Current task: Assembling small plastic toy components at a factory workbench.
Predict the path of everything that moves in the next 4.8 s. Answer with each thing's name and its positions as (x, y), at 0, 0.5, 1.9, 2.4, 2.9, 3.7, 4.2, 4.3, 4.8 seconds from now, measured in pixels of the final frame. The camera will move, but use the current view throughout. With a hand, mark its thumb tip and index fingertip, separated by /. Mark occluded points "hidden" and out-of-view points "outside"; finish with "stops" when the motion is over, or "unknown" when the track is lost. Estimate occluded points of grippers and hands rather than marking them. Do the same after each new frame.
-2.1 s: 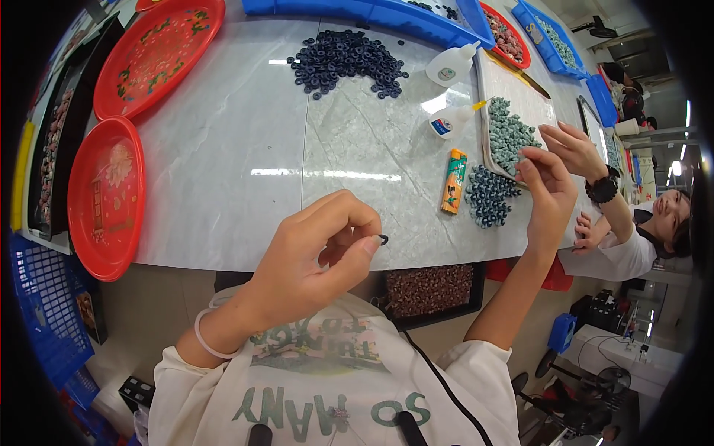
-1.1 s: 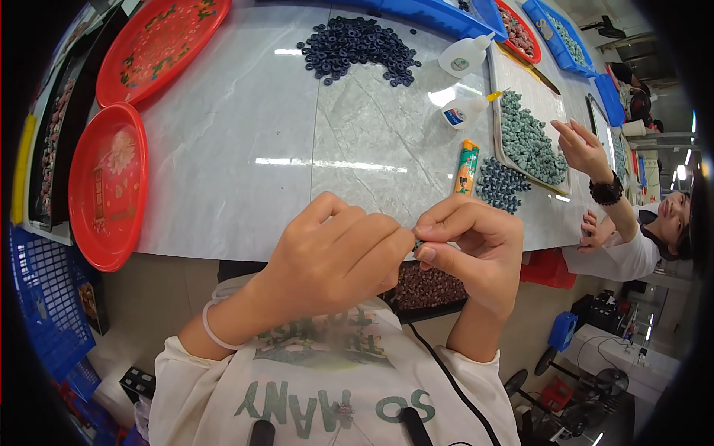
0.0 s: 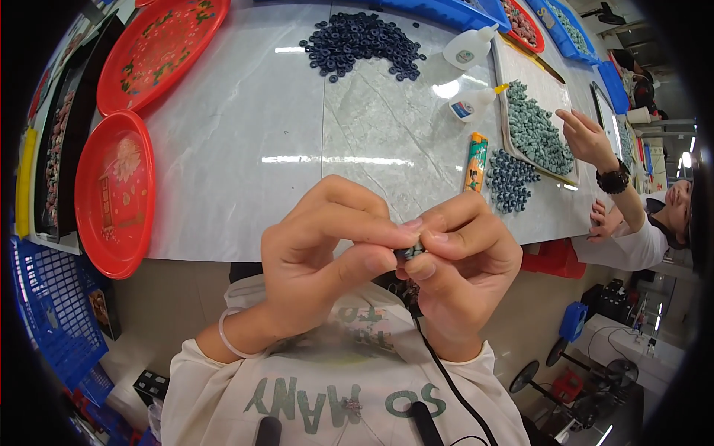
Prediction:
dark blue plastic ring: (403, 254) (406, 237) (299, 179) (311, 187) (313, 190) (439, 232) (440, 236) (470, 225) (531, 198)
grey-green plastic toy piece: (414, 250) (411, 236) (302, 189) (315, 195) (315, 199) (446, 234) (446, 235) (474, 224) (532, 200)
left hand: (394, 263)/(402, 233) (401, 244)/(404, 219) (279, 176)/(297, 178) (292, 182)/(307, 182) (298, 186)/(312, 186) (425, 238)/(427, 216) (423, 242)/(430, 216) (413, 235)/(426, 210) (371, 215)/(381, 193)
right hand: (408, 263)/(431, 249) (414, 246)/(432, 235) (384, 53)/(380, 39) (392, 51)/(387, 35) (593, 165)/(595, 154) (436, 252)/(452, 214) (442, 248)/(465, 219) (480, 230)/(494, 205) (534, 207)/(538, 193)

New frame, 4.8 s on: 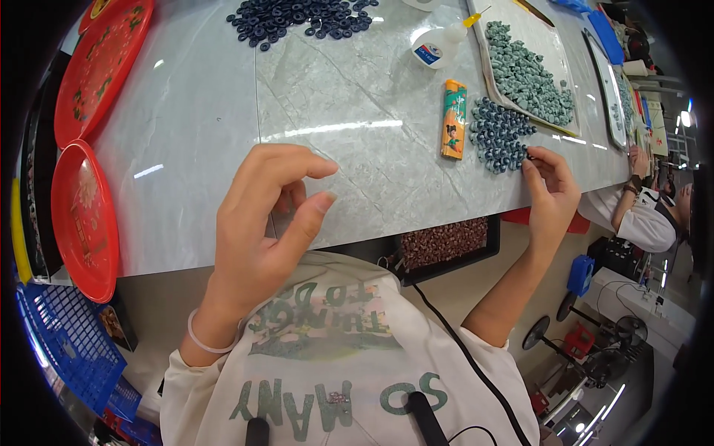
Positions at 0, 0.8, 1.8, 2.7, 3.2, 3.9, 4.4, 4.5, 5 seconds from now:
dark blue plastic ring: hidden hidden hidden (436, 188) (429, 191) (456, 197) hidden hidden hidden
grey-green plastic toy piece: hidden hidden hidden (455, 183) (446, 194) (466, 199) (456, 215) (452, 214) (523, 175)
left hand: (322, 199)/(326, 172) (327, 199)/(333, 181) (298, 31)/(289, 31) (415, 191)/(415, 181) (415, 192)/(413, 181) (408, 196)/(431, 173) (391, 209)/(422, 198) (389, 212)/(418, 200) (419, 228)/(432, 204)
right hand: (532, 164)/(535, 148) (531, 87)/(530, 71) (548, 79)/(548, 66) (455, 197)/(474, 168) (431, 200)/(462, 200) (443, 211)/(472, 210) (446, 218)/(472, 229) (444, 220)/(467, 229) (444, 244)/(459, 208)

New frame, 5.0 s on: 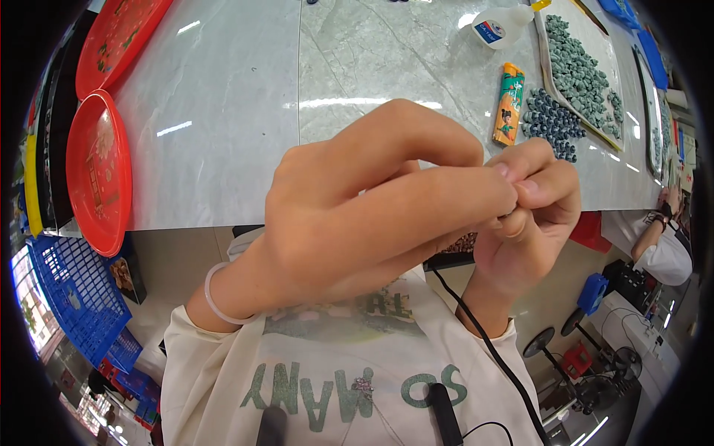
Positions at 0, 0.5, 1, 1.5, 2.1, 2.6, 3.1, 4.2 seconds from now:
dark blue plastic ring: hidden (597, 166) (576, 142) hidden hidden hidden hidden hidden
grey-green plastic toy piece: (573, 178) (594, 168) (575, 145) hidden hidden hidden hidden hidden
dark blue plastic ring: hidden hidden hidden hidden hidden hidden (493, 111) (528, 183)
grey-green plastic toy piece: hidden hidden hidden hidden hidden hidden (565, 165) (534, 184)
left hand: (471, 214)/(498, 188) (409, 177)/(422, 136) (385, 166)/(399, 123) (352, 134)/(371, 99) (286, 15)/outside outside (440, 100)/(456, 84) (476, 212)/(469, 150)
right hand: (500, 235)/(519, 198) (593, 175)/(601, 159) (579, 150)/(583, 136) (606, 106)/(609, 82) (580, 77)/(575, 59) (602, 69)/(601, 57) (578, 174)/(587, 141) (544, 197)/(562, 166)

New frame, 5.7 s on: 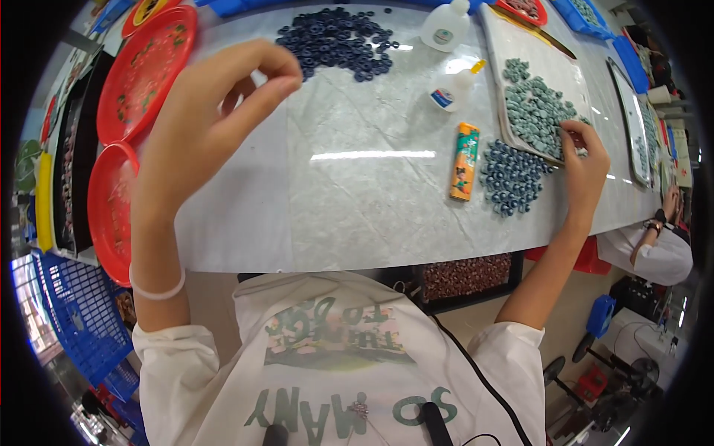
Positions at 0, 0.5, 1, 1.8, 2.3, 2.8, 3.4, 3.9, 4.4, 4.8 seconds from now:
dark blue plastic ring: hidden hidden hidden (433, 186) (432, 213) (454, 227) (544, 183) hidden hidden hidden
grey-green plastic toy piece: hidden hidden (581, 160) (445, 199) (442, 215) (462, 225) (544, 185) hidden hidden hidden
left hand: (287, 87)/(284, 81) (332, 60)/(329, 57) (327, 61)/(325, 59) (401, 188)/(409, 170) (413, 226)/(409, 195) (411, 236)/(420, 203) (373, 237)/(377, 213) (368, 236)/(372, 221) stops
right hand: (564, 133)/(565, 123) (581, 147)/(581, 133) (590, 166)/(591, 150) (450, 215)/(467, 187) (438, 231)/(459, 227) (473, 238)/(479, 213) (546, 191)/(552, 178) (561, 185)/(563, 172) (549, 176)/(551, 171) (547, 175)/(552, 171)

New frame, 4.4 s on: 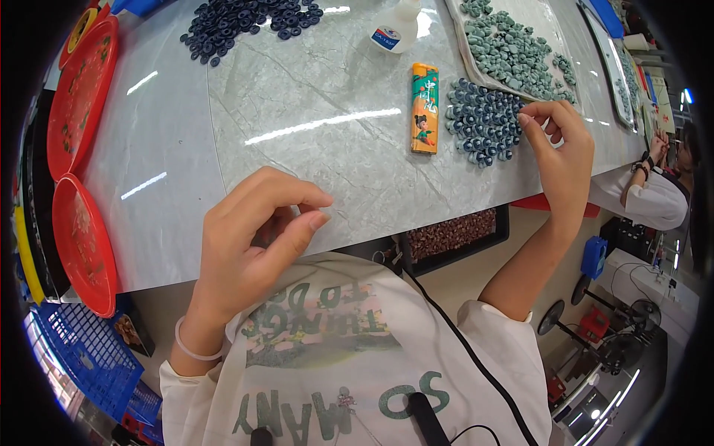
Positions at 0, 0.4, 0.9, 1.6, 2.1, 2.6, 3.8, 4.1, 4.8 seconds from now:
dark blue plastic ring: hidden hidden hidden hidden hidden hidden (392, 172) (389, 180) (406, 206)
grey-green plastic toy piece: hidden hidden hidden hidden hidden (573, 103) (399, 186) (399, 184) (417, 210)
left hand: (317, 216)/(319, 202) (319, 216)/(321, 205) (317, 218)/(321, 207) (254, 122)/(260, 109) (257, 29)/(255, 19) (267, 27)/(266, 20) (365, 182)/(369, 167) (375, 207)/(363, 165) (376, 231)/(369, 194)
right hand: (530, 119)/(533, 114) (529, 119)/(533, 114) (542, 87)/(538, 70) (527, 71)/(525, 64) (576, 88)/(569, 78) (585, 106)/(578, 88) (406, 194)/(420, 189) (406, 192)/(418, 188) (413, 213)/(431, 223)

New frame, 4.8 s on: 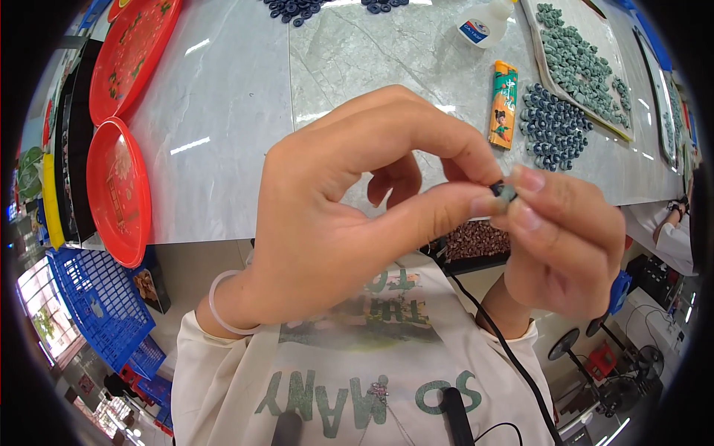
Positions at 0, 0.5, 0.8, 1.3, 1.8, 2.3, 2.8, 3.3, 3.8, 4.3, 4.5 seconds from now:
dark blue plastic ring: (498, 188) (511, 205) (511, 205) (500, 216) (486, 203) (596, 168) (582, 167) (581, 170) hidden hidden hidden
grey-green plastic toy piece: (508, 194) (520, 210) (521, 203) (512, 211) (495, 200) (592, 170) (578, 170) (577, 172) hidden hidden hidden
left hand: (463, 209)/(467, 170) (474, 222)/(479, 181) (483, 218)/(488, 180) (478, 222)/(488, 182) (465, 219)/(482, 169) (423, 205)/(421, 146) (418, 212)/(416, 131) (416, 212)/(419, 132) (421, 209)/(436, 147) (419, 207)/(436, 157) (412, 195)/(432, 142)
right hand: (498, 198)/(523, 207) (499, 221)/(527, 227) (510, 232)/(534, 206) (522, 239)/(522, 199) (518, 213)/(520, 190) (595, 175)/(602, 158) (582, 178)/(587, 162) (581, 181)/(586, 167) (609, 167)/(616, 155) (597, 106)/(598, 100) (599, 105)/(601, 102)

